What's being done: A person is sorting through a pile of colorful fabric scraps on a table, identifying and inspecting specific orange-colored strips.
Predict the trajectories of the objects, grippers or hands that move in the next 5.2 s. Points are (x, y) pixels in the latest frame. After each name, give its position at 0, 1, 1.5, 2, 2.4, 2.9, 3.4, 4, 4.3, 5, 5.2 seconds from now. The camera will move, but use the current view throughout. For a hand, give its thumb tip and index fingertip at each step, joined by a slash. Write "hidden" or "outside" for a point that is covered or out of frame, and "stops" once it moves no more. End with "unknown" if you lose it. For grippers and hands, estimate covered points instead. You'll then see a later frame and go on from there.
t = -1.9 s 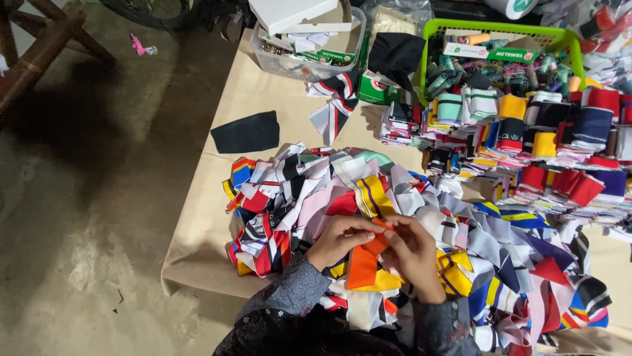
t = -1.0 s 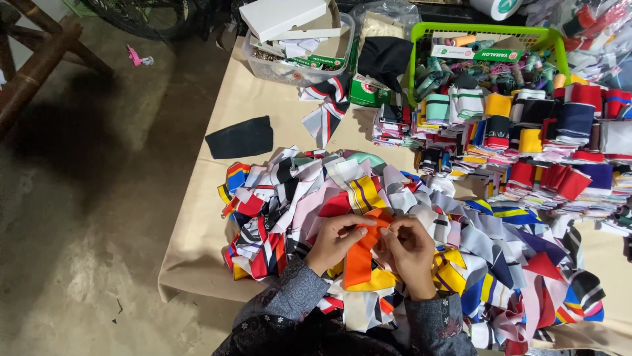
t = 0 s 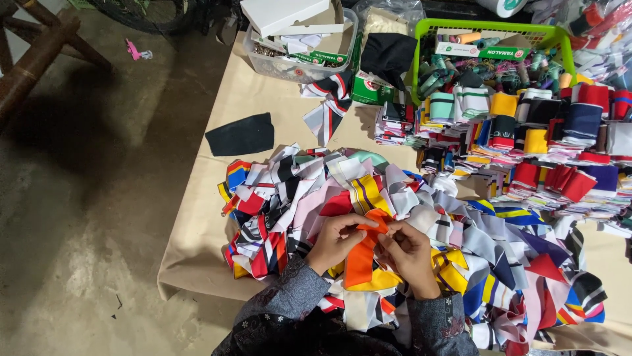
orange and pale peach fabric strip: (363, 248) (363, 247) (363, 247) (363, 248) (363, 247) (363, 245) (366, 249) (371, 246) (367, 271) (409, 271) (411, 276)
left hand: (366, 230)/(379, 219) (368, 231)/(376, 225) (369, 232)/(377, 224) (369, 231)/(377, 223) (369, 230)/(380, 221) (369, 228)/(378, 223) (372, 235)/(380, 210) (363, 228)/(370, 221) (376, 246)/(382, 241) (395, 270)/(395, 252) (383, 269)/(401, 265)
right hand: (379, 236)/(377, 233) (381, 234)/(381, 232) (379, 234)/(381, 233) (380, 232)/(380, 233) (376, 233)/(377, 232) (383, 231)/(380, 228) (366, 248)/(367, 250) (410, 230)/(404, 221) (390, 266)/(361, 265) (437, 273)/(437, 263) (439, 279)/(441, 271)

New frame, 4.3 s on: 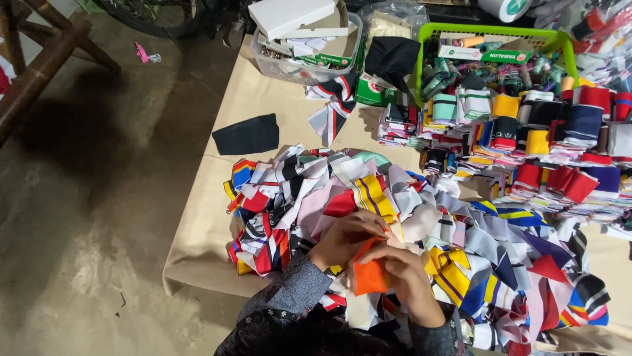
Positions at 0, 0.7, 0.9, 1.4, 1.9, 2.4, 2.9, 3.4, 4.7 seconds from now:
orange and pale peach fabric strip: (369, 267) (410, 267) (413, 272) (417, 263) (414, 258) (412, 264) (395, 269) (377, 267) (361, 247)
left hand: (378, 243)/(384, 238) (396, 266)/(397, 248) (385, 266)/(402, 261) (393, 261)/(383, 272) (384, 259)/(386, 239) (390, 269)/(404, 262) (338, 233)/(346, 237) (362, 245)/(375, 221) (348, 226)/(352, 207)
right hand: (392, 262)/(363, 262) (438, 269)/(438, 259) (440, 275)/(442, 267) (464, 261)/(469, 253) (461, 241)/(467, 236) (429, 266)/(428, 262) (426, 295)/(427, 283) (394, 283)/(395, 261) (365, 245)/(363, 246)

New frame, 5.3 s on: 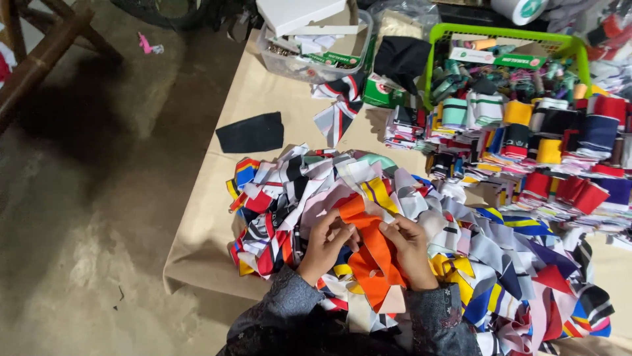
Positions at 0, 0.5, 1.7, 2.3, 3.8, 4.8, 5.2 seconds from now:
orange and pale peach fabric strip: (372, 249) (375, 251) (372, 251) (370, 250) (388, 258) (360, 237) (365, 247)
left hand: (352, 228)/(355, 211) (377, 243)/(361, 247) (360, 234)/(355, 215) (360, 235)/(357, 219) (393, 260)/(382, 228) (353, 218)/(336, 191) (362, 236)/(375, 214)
right hand: (381, 223)/(385, 236) (371, 229)/(374, 234) (378, 221)/(374, 231) (375, 228)/(379, 230) (393, 225)/(400, 222) (392, 218)/(395, 206) (385, 223)/(382, 217)

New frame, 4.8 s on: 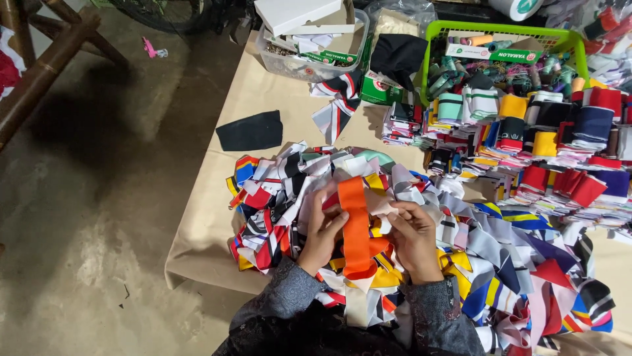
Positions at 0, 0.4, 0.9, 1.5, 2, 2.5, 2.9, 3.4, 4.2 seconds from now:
orange and pale peach fabric strip: (357, 231) (361, 240) (362, 238) (364, 232) (373, 239) (368, 239) (372, 225) (366, 223) (367, 222)
left hand: (349, 212)/(333, 186) (358, 229)/(370, 208) (360, 209)/(368, 206) (362, 204)/(365, 210) (369, 219)/(362, 231) (367, 210)/(364, 202) (368, 186)/(374, 181) (358, 171)/(368, 171) (367, 189)/(368, 198)
right hand: (387, 211)/(391, 200) (381, 218)/(378, 211) (378, 216)/(378, 212) (393, 216)/(394, 205) (402, 210)/(399, 204) (385, 211)/(384, 194) (392, 196)/(390, 191) (398, 194)/(397, 189) (387, 202)/(385, 191)

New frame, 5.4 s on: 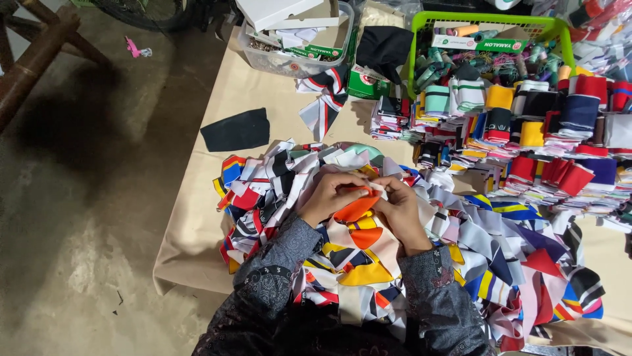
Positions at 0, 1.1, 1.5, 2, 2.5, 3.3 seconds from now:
left hand: (367, 193)/(370, 185) (358, 178)/(357, 175) (359, 174)/(363, 175) (360, 182)/(363, 175) (360, 181)/(364, 175) (353, 178)/(356, 176)
right hand: (366, 198)/(370, 182) (382, 177)/(385, 175) (378, 183)/(382, 181) (382, 180)/(382, 177) (377, 184)/(378, 182) (376, 184)/(375, 182)

